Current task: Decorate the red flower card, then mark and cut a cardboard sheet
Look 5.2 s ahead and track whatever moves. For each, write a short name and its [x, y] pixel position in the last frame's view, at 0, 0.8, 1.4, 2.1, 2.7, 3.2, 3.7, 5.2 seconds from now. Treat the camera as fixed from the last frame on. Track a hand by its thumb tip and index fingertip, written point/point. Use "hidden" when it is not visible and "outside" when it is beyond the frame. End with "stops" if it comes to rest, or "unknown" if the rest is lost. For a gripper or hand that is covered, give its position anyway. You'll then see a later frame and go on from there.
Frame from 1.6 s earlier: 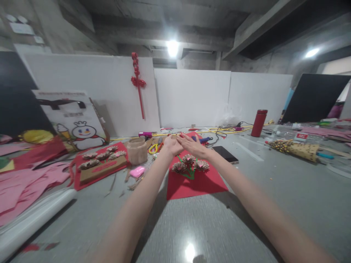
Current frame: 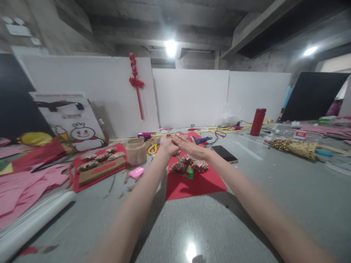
right hand: [177, 146]/[172, 140] [178, 147]/[173, 139] [183, 142]/[179, 137] [180, 144]/[173, 140] [182, 144]/[176, 137] stops

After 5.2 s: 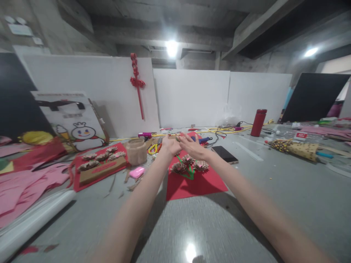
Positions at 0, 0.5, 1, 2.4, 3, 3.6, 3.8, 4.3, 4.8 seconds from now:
green clay strip: [178, 139] [179, 141] hidden [188, 161] [191, 165] [195, 181] [195, 180] [195, 179] [193, 178]
left hand: [168, 134]/[184, 132] [169, 133]/[183, 129] [169, 134]/[184, 130] [189, 141]/[198, 150] [178, 140]/[184, 148] [184, 171]/[187, 169] [184, 172]/[187, 172] [186, 175]/[189, 175] [194, 182]/[197, 179]
right hand: [178, 143]/[175, 137] [183, 137]/[174, 131] [179, 142]/[173, 137] [185, 156]/[186, 159] [193, 162]/[191, 159] [197, 177]/[196, 175] [196, 178]/[196, 176] [197, 177]/[197, 175] [198, 175]/[198, 175]

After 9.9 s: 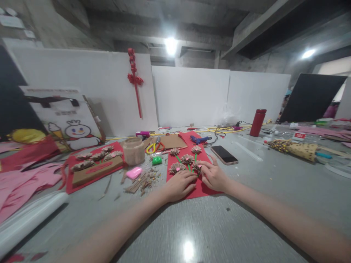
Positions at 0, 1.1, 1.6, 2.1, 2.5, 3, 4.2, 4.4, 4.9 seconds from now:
left hand: [196, 186]/[200, 182] [197, 186]/[200, 177] [197, 188]/[200, 177] [196, 187]/[198, 171] [197, 192]/[200, 179] [199, 200]/[197, 175] [193, 191]/[195, 182] [193, 191]/[195, 182] [197, 198]/[197, 178]

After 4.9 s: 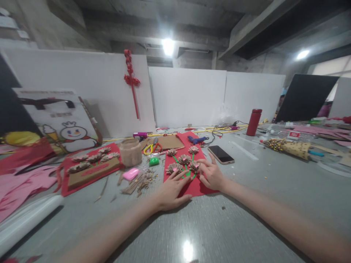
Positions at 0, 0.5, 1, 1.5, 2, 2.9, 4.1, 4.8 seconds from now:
left hand: [193, 198]/[194, 178] [194, 202]/[196, 176] [199, 200]/[197, 176] [203, 198]/[199, 174] [204, 197]/[198, 173] [188, 193]/[193, 186] [186, 192]/[191, 190] [186, 192]/[190, 191]

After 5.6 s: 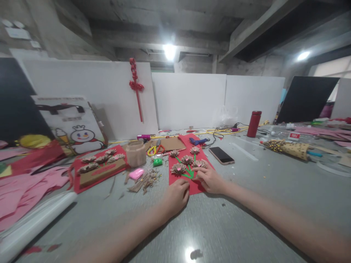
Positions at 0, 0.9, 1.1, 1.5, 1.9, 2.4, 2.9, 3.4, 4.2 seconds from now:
left hand: [188, 190]/[192, 190] [191, 188]/[195, 183] [191, 188]/[195, 182] [191, 188]/[194, 183] [187, 190]/[190, 190] [188, 190]/[190, 190] [187, 190]/[190, 191] [187, 190]/[190, 191] [197, 194]/[196, 177]
right hand: [203, 180]/[196, 181] [204, 175]/[196, 172] [205, 175]/[197, 171] [205, 174]/[200, 173] [203, 179]/[197, 179] [202, 180]/[195, 181] [203, 180]/[195, 181] [202, 177]/[199, 178] [206, 167]/[202, 171]

